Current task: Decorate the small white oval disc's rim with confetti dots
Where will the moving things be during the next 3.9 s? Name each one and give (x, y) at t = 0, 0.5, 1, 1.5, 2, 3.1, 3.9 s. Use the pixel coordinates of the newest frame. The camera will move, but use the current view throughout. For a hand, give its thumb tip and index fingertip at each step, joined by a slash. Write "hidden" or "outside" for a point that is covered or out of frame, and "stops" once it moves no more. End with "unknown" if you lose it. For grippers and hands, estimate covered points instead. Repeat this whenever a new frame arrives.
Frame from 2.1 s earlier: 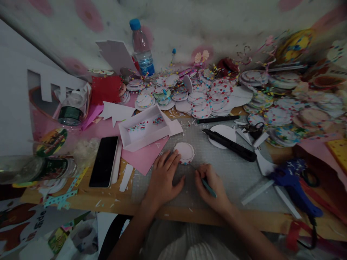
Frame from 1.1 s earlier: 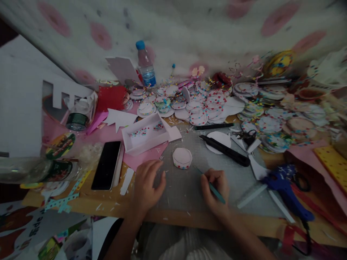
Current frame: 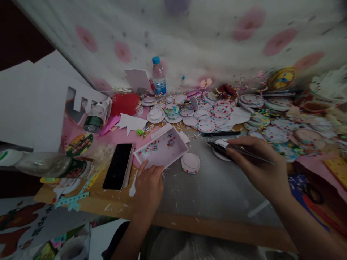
teal tweezers: (247, 152) (217, 143) (189, 145) (169, 145) (169, 144) (245, 209) (249, 214)
left hand: (158, 172)/(165, 170) (157, 173)/(165, 173) (157, 174)/(165, 173) (157, 174)/(165, 173) (157, 172)/(163, 172) (209, 204)/(218, 199) (202, 201)/(210, 213)
right hand: (228, 150)/(229, 144) (204, 145)/(218, 142) (183, 146)/(190, 148) (171, 146)/(171, 149) (171, 145)/(172, 147) (246, 216)/(271, 232) (240, 211)/(265, 225)

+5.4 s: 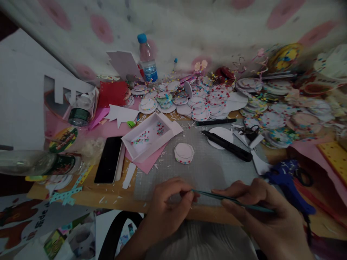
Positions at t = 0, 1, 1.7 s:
teal tweezers: (232, 201) (206, 205) (192, 195)
left hand: (191, 192)/(196, 204) (197, 187)/(203, 212) (190, 184)/(201, 202)

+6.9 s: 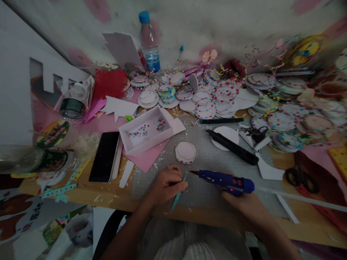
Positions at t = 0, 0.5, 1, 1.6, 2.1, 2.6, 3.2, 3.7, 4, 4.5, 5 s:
teal tweezers: (178, 193) (176, 193) (196, 210) (199, 189) (219, 182) (216, 186) (212, 187) (215, 185) (217, 187) (214, 187) (212, 185)
left hand: (189, 183)/(180, 196) (185, 180)/(180, 195) (199, 184)/(200, 203) (202, 178)/(196, 196) (184, 177)/(189, 159) (180, 177)/(186, 161) stops

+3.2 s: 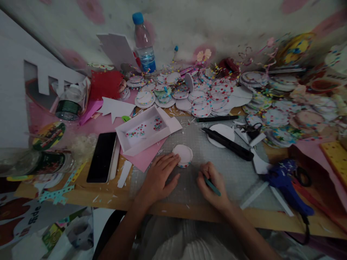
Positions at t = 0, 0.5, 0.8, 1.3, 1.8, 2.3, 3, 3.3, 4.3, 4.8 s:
teal tweezers: (209, 183) (211, 182) (214, 184) (211, 184) (208, 182) (208, 182) (209, 184) (206, 181) (242, 202) (271, 189)
white confetti box: (142, 130) (142, 130) (142, 130) (142, 130) (142, 130) (142, 130) (142, 130) (142, 130) (142, 132) (127, 139)
left hand: (177, 174)/(183, 159) (177, 174)/(183, 158) (177, 174)/(183, 158) (177, 174)/(183, 159) (177, 174)/(183, 158) (177, 174)/(183, 159) (176, 174)/(183, 160) (176, 174)/(183, 160) (134, 153)/(134, 148) (125, 170)/(125, 170)
right hand: (200, 174)/(206, 179) (202, 172)/(210, 178) (203, 174)/(210, 179) (201, 174)/(209, 180) (201, 174)/(207, 179) (201, 175)/(207, 180) (200, 175)/(207, 182) (199, 175)/(205, 181) (232, 190)/(238, 185) (252, 184)/(257, 176)

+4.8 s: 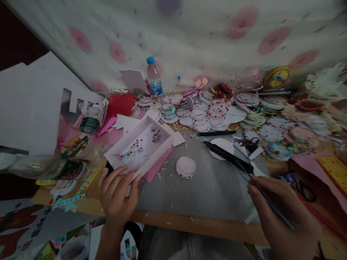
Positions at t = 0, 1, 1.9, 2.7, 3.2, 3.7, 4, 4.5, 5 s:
teal tweezers: (264, 195) (249, 209) (250, 207) (254, 213) (257, 198) (242, 209) (228, 216) (247, 208) (264, 211)
white confetti box: (139, 149) (185, 187) (191, 192) (193, 192) (140, 157) (157, 150) (157, 150) (156, 149) (165, 160)
left hand: (137, 176)/(138, 175) (163, 233)/(182, 226) (176, 245)/(187, 233) (177, 244)/(187, 229) (143, 180)/(145, 176) (171, 178)/(172, 167) (181, 189)/(185, 192) (155, 161)/(143, 146) (162, 192)/(135, 155)
right hand: (248, 191)/(251, 183) (233, 203)/(245, 199) (235, 201)/(254, 209) (234, 197)/(243, 200) (246, 188)/(255, 190) (232, 200)/(239, 203) (220, 213)/(223, 213) (235, 203)/(231, 199) (245, 204)/(269, 213)

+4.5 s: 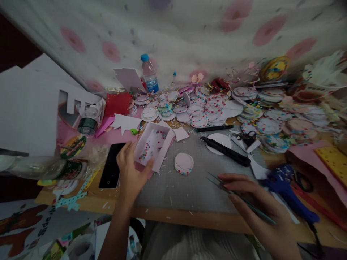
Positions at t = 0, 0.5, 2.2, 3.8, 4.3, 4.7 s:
teal tweezers: (240, 199) (255, 200) (219, 204) (247, 189) (233, 188) (226, 186)
white confetti box: (153, 146) (159, 156) hidden hidden (159, 183) (157, 180)
left hand: (152, 158)/(140, 144) (159, 187)/(129, 152) unknown
right hand: (229, 195)/(225, 191) (237, 195)/(259, 202) (219, 202)/(248, 225) (229, 182)/(258, 195) (221, 181)/(242, 193) (219, 179)/(243, 199)

